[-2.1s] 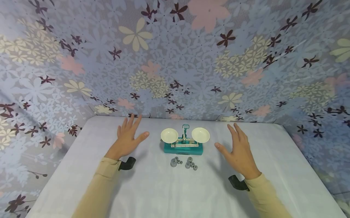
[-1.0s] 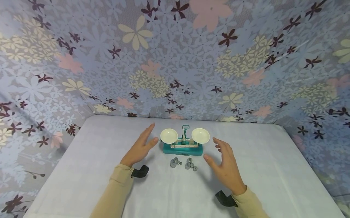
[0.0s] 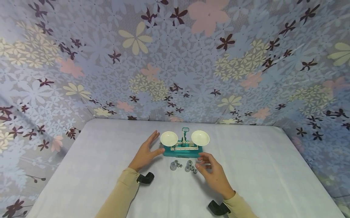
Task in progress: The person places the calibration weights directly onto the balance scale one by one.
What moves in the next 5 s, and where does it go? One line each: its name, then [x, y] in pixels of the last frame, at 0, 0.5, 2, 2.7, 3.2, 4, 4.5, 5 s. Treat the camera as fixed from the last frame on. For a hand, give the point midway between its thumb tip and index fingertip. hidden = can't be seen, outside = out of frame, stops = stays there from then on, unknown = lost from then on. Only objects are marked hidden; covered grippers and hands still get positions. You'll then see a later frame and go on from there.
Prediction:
small gray calibration weight: [195, 171] [195, 171] [195, 171] [195, 171] [196, 168] [197, 158] [196, 151] [198, 146]
left hand: [165, 139] [168, 142] [169, 145] unknown
right hand: [201, 158] [199, 162] [198, 169] [200, 168] [201, 164] [201, 156] [201, 149] [202, 144]

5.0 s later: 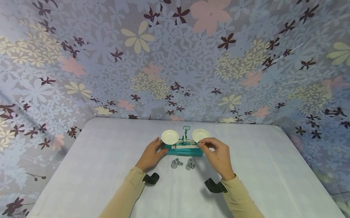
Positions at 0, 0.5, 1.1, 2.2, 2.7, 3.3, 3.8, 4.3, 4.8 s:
small gray calibration weight: [199, 144] [200, 140] [203, 137] stops
right hand: [203, 142] [205, 138] [208, 134] [207, 133] [207, 134] [206, 134] [208, 135] [206, 142] [203, 152]

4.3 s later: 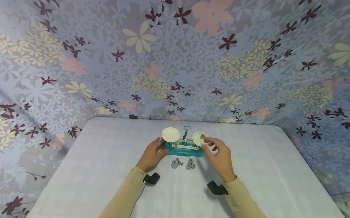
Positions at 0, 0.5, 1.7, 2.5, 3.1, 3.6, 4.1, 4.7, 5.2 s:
small gray calibration weight: [193, 166] [193, 166] [193, 166] [193, 166] [193, 166] [193, 166] [194, 164] [194, 162] [195, 156]
right hand: [207, 142] [203, 152] [198, 162] [198, 165] [198, 165] [199, 164] [199, 162] [199, 159] [200, 154]

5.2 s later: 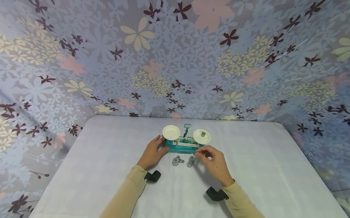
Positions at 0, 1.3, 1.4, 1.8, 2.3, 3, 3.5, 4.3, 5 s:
small gray calibration weight: [195, 154] [201, 143] [202, 143] [203, 140] stops
right hand: [200, 152] [208, 141] [208, 141] [209, 139] [209, 138] [210, 137] [210, 137] [210, 137] [205, 144]

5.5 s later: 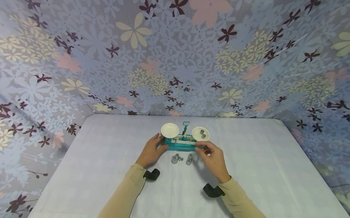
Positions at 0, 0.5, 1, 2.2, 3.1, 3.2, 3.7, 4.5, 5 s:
right hand: [200, 146] [195, 151] [195, 152] [195, 155] [194, 155] [195, 155] [195, 154] [194, 153] [193, 151]

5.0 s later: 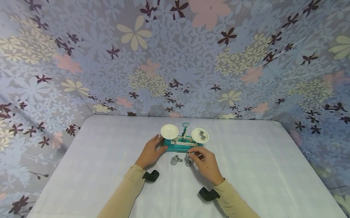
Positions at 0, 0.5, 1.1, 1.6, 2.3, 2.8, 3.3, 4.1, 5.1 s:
medium gray calibration weight: [188, 155] [187, 152] [187, 148] [189, 145] [192, 140] [195, 138] [196, 135] stops
right hand: [192, 152] [191, 150] [192, 146] [194, 143] [198, 138] [200, 135] [201, 133] stops

